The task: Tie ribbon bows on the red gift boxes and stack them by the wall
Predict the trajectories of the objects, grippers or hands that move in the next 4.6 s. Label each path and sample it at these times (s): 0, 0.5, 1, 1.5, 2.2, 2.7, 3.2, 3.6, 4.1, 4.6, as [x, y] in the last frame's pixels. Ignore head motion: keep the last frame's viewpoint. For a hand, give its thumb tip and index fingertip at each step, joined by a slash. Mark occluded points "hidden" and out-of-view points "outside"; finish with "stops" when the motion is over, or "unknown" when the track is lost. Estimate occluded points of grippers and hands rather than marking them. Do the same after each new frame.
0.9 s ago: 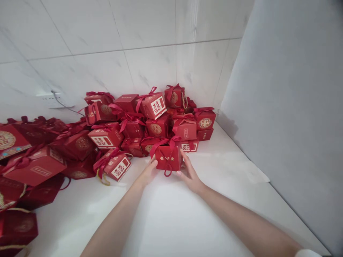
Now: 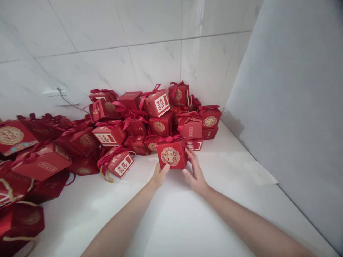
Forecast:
red gift box with ribbon bow: [171, 154] [176, 153] [177, 154] [176, 154] [173, 156] [174, 156] [171, 156] [180, 159] stops
left hand: [170, 163]/[173, 155] [169, 168]/[172, 154] [168, 166]/[175, 158] [171, 164]/[174, 156] [162, 159]/[167, 152] [163, 159]/[169, 155] [165, 160]/[168, 151] [165, 161]/[189, 164] [162, 161]/[186, 163] [163, 160]/[186, 163]
right hand: [183, 170]/[186, 151] [187, 163]/[187, 148] [188, 165]/[189, 147] [186, 167]/[190, 148] [184, 167]/[187, 149] [183, 171]/[190, 148] [178, 176]/[194, 150] [188, 169]/[199, 148] [187, 167]/[196, 149] [187, 166]/[195, 149]

